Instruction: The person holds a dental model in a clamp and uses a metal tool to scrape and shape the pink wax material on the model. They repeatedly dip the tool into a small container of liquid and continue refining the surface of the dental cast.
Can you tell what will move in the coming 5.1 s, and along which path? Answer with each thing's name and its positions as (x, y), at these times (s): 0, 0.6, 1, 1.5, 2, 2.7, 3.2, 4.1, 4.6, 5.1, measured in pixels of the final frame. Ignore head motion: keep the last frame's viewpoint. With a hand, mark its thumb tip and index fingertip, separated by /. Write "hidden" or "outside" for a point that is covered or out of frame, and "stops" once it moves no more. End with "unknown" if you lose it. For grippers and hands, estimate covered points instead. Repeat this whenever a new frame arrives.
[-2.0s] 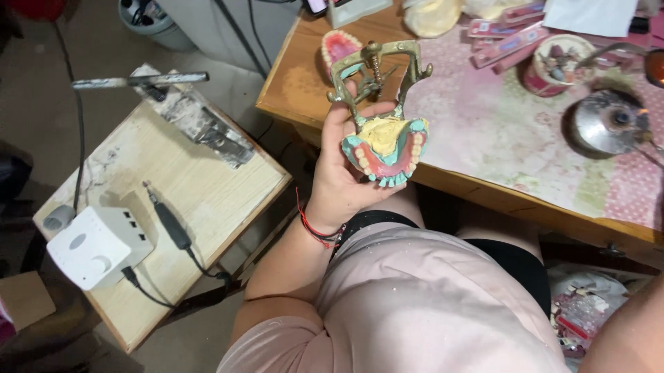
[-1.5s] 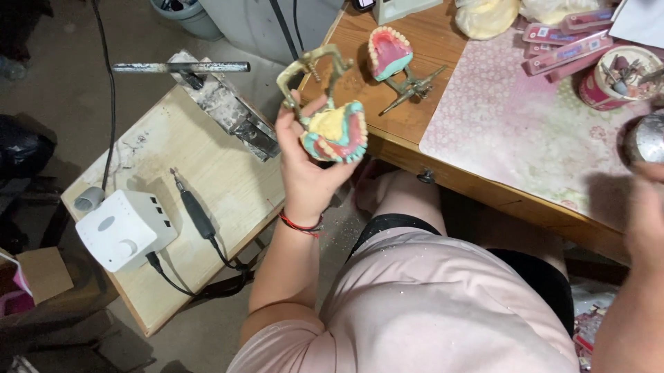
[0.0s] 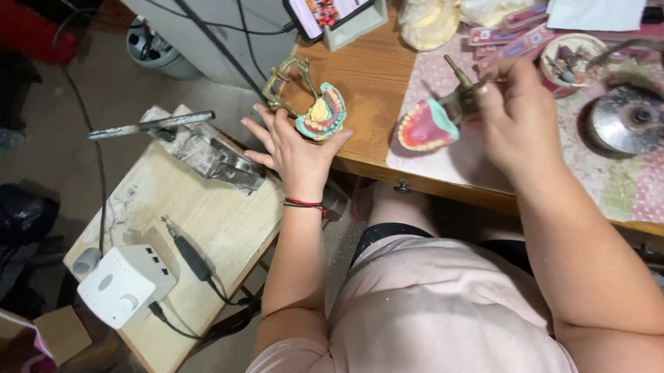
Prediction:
pink wax upper denture model with brass clamp: (432, 123) (572, 194) (560, 171) (577, 152) (569, 138) (563, 136) (562, 138) (566, 135) (564, 139) (564, 141)
metal wax carving tool: (623, 178) (623, 178) outside outside outside outside outside (663, 192) outside (661, 195)
left hand: (352, 132)/(285, 112) (524, 228)/(558, 168) (525, 207)/(566, 145) (537, 186)/(582, 124) (539, 174)/(564, 111) (524, 169)/(560, 111) (526, 170)/(560, 114) (544, 170)/(557, 116) (535, 171)/(557, 118) (532, 169)/(556, 119)
right hand: (486, 87)/(487, 78) (558, 131)/(535, 122) outside outside outside outside (607, 199)/(639, 213) (592, 183)/(620, 211) (601, 188)/(641, 204) (594, 186)/(636, 204)

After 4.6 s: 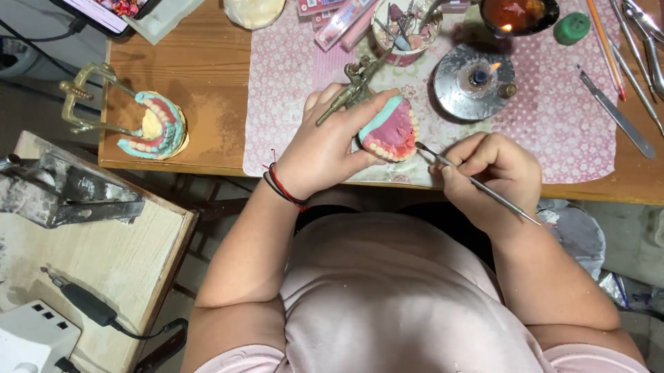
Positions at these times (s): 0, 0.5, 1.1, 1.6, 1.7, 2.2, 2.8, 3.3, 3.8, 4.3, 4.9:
metal wax carving tool: (478, 183) (473, 179) (488, 178) (477, 169) (474, 170) (481, 178) (475, 174) (478, 169) (468, 173) (475, 172) (475, 179)
right hand: (441, 167)/(472, 181) (437, 164)/(470, 180) (451, 162)/(481, 172) (439, 157)/(469, 165) (435, 157)/(464, 165) (446, 168)/(475, 177) (436, 162)/(466, 172) (444, 158)/(473, 165) (438, 162)/(470, 168) (440, 155)/(469, 163) (444, 163)/(475, 170)

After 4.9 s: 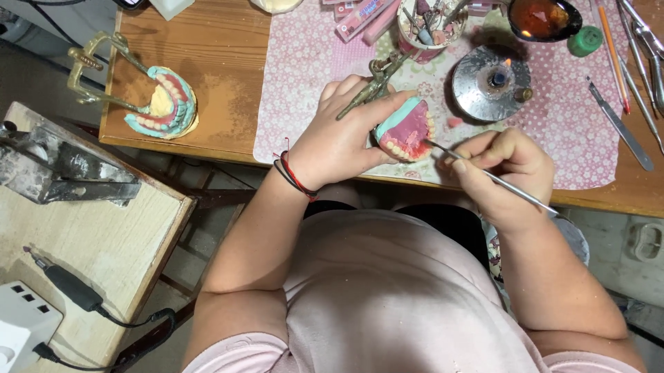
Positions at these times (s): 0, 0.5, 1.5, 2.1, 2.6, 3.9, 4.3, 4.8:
pink wax upper denture model with brass clamp: (402, 127) (388, 134) (390, 136) (392, 136) (391, 137) (390, 138) (391, 134) (387, 134)
metal wax carving tool: (492, 177) (486, 146) outside (531, 134) (659, 95) (450, 149) (647, 40) (632, 115)
left hand: (391, 151)/(411, 95) (375, 156)/(395, 101) (375, 164)/(398, 103) (384, 167)/(398, 103) (377, 163)/(398, 104) (379, 157)/(399, 107) (367, 161)/(399, 93) (375, 162)/(396, 90)
right hand: (456, 163)/(486, 171) (475, 143)/(482, 161) (605, 12)/(658, 41) (490, 127)/(515, 140) (608, 43)/(650, 82) (431, 132)/(443, 154) outside/(650, 21) (617, 90)/(602, 66)

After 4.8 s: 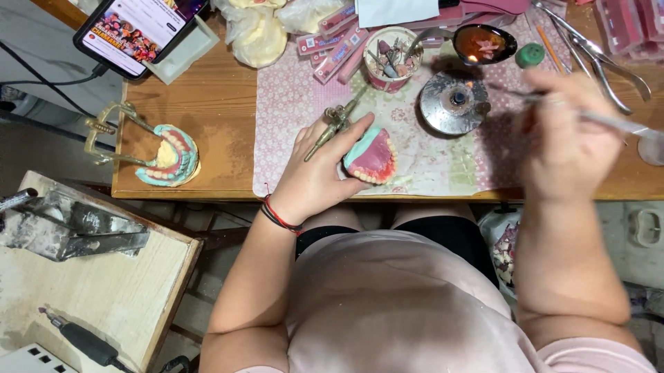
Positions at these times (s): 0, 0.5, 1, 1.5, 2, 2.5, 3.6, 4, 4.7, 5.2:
metal wax carving tool: (571, 110) (521, 117) (454, 192) (447, 190) (440, 195) (434, 197) (444, 196) stops
left hand: (362, 180)/(370, 115) (370, 178)/(369, 115) (369, 175)/(369, 117) (369, 173)/(372, 115) (374, 174)/(370, 115) (376, 174)/(368, 115) (375, 175)/(372, 118) (379, 176)/(372, 119) (375, 174)/(372, 119) (371, 174)/(373, 121)
right hand: (552, 91)/(538, 73) (522, 106)/(503, 104) (435, 186)/(444, 186) (431, 188)/(431, 189) (420, 188)/(423, 190) (413, 188)/(418, 190) (420, 188)/(422, 189) (415, 182)/(418, 181) (415, 191)/(418, 191) (413, 184)/(417, 185)

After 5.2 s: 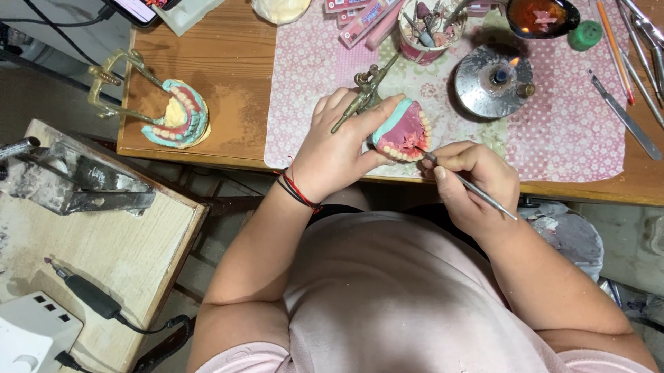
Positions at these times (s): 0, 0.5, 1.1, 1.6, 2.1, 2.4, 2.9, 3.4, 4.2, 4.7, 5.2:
pink wax upper denture model with brass clamp: (400, 127) (399, 127) (399, 126) (398, 128) (396, 127) (391, 126) (398, 127) (397, 124) (386, 98) (423, 59) (429, 80)
metal wax carving tool: (466, 183) (459, 188) (455, 186) (456, 185) (443, 138) (421, 138) outside outside (603, 87) (605, 85) (636, 61)
left hand: (390, 153)/(400, 95) (386, 153)/(399, 95) (388, 154)/(398, 95) (390, 156)/(399, 95) (386, 151)/(397, 98) (389, 150)/(397, 99) (390, 152)/(401, 95) (394, 151)/(400, 88) (408, 155)/(384, 61) (451, 109)/(417, 16) (438, 119)/(421, 47)
right hand: (437, 169)/(441, 170) (438, 178)/(440, 178) (432, 175)/(434, 171) (432, 173)/(434, 170) (417, 145)/(432, 145) (397, 135)/(421, 142) (586, 12)/(654, 25) outside (617, 67)/(566, 70) (633, 67)/(584, 75) (663, 39)/(618, 44)

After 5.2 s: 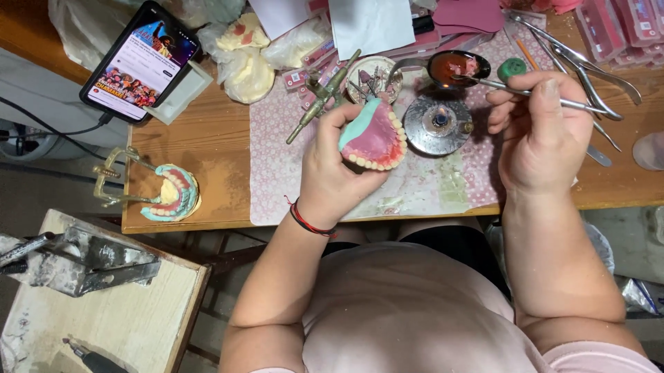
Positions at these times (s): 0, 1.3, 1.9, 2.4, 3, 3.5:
pink wax upper denture model with brass clamp: (370, 134) (381, 138) (369, 132) (371, 129) (367, 126) (363, 123)
metal wax carving tool: (534, 95) (479, 167) (516, 116) (513, 120) stops
right hand: (545, 79)/(519, 83) (491, 171)/(471, 165) (527, 101)/(505, 109) (520, 106)/(495, 114) (512, 114)/(496, 114) (511, 114)/(496, 113)

